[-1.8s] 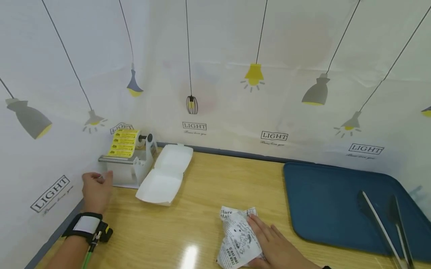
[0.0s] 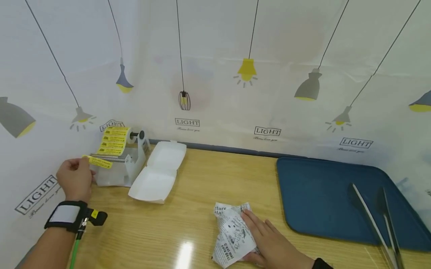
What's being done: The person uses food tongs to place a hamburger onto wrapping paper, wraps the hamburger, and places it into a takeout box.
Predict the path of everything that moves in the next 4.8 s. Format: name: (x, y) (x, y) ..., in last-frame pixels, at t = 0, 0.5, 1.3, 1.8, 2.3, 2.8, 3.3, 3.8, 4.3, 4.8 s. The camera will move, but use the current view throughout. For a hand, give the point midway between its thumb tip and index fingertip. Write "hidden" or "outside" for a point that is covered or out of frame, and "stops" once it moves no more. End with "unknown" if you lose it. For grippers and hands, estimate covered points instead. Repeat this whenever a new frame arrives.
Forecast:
yellow sticker label: (98, 161) (249, 246) (250, 253) (249, 252) (247, 248) (243, 248) (242, 241) stops
left hand: (95, 156) (235, 229) (241, 234) (242, 229) (242, 227) (239, 223) (238, 214) (238, 214) (239, 215) (234, 206)

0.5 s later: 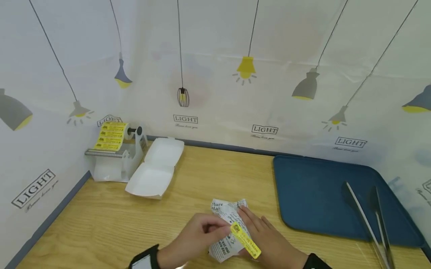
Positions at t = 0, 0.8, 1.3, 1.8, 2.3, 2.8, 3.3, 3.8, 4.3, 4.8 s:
yellow sticker label: (246, 241) (246, 248) (246, 247) (243, 243) (240, 243) (238, 237) (238, 233) stops
left hand: (232, 225) (238, 230) (238, 225) (239, 223) (236, 219) (235, 211) (235, 211) (236, 211) (231, 203) (155, 192)

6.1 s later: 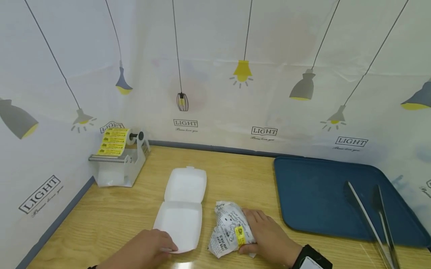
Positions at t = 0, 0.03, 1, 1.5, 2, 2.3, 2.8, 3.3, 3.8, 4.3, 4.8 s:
hamburger wrapped in printed paper: (232, 229) (232, 229) (231, 232) (232, 229) (207, 220) (174, 236) (189, 242) (204, 244) (209, 244) (212, 244) (215, 243)
yellow sticker label: (240, 236) (240, 236) (237, 242) (238, 235) (203, 234) (172, 248) (188, 251) (204, 251) (205, 252) (212, 253) (217, 251)
clamshell takeout box: (182, 208) (183, 211) (181, 222) (181, 222) (181, 222) (181, 222) (193, 220) (205, 219) (211, 219) (215, 220) (217, 219)
left hand: (177, 250) (178, 254) (236, 215) (234, 222) (209, 212) (181, 226) (195, 237) (206, 237) (211, 238) (215, 237) (218, 234)
right hand: (238, 224) (238, 224) (237, 224) (237, 223) (214, 217) (186, 233) (200, 239) (217, 242) (219, 237) (226, 245) (230, 242)

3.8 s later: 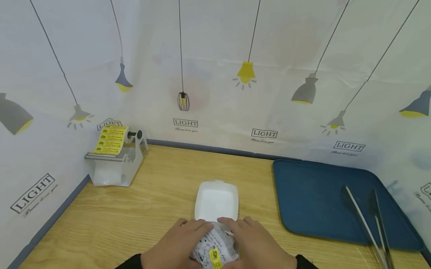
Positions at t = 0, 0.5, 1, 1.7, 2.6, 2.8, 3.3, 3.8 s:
hamburger wrapped in printed paper: (214, 248) (217, 248) (220, 247) (222, 237) (222, 237) (222, 237) hidden hidden
yellow sticker label: (215, 259) (223, 259) (229, 258) (227, 246) (227, 246) (227, 246) hidden hidden
clamshell takeout box: (216, 223) (220, 224) (222, 223) (224, 226) (225, 220) (224, 225) (225, 230) (227, 234)
left hand: (211, 241) (216, 239) (218, 236) (203, 181) (198, 180) (202, 192) (216, 229) (215, 235)
right hand: (220, 240) (226, 247) (230, 245) (251, 188) (242, 188) (238, 206) (232, 231) (233, 242)

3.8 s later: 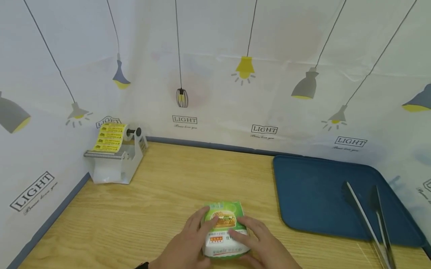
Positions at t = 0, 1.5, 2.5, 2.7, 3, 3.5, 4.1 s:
left hand: (215, 231) (219, 220) (229, 221) (228, 220) (229, 222) stops
right hand: (233, 238) (230, 216) (230, 211) (230, 211) (230, 213) stops

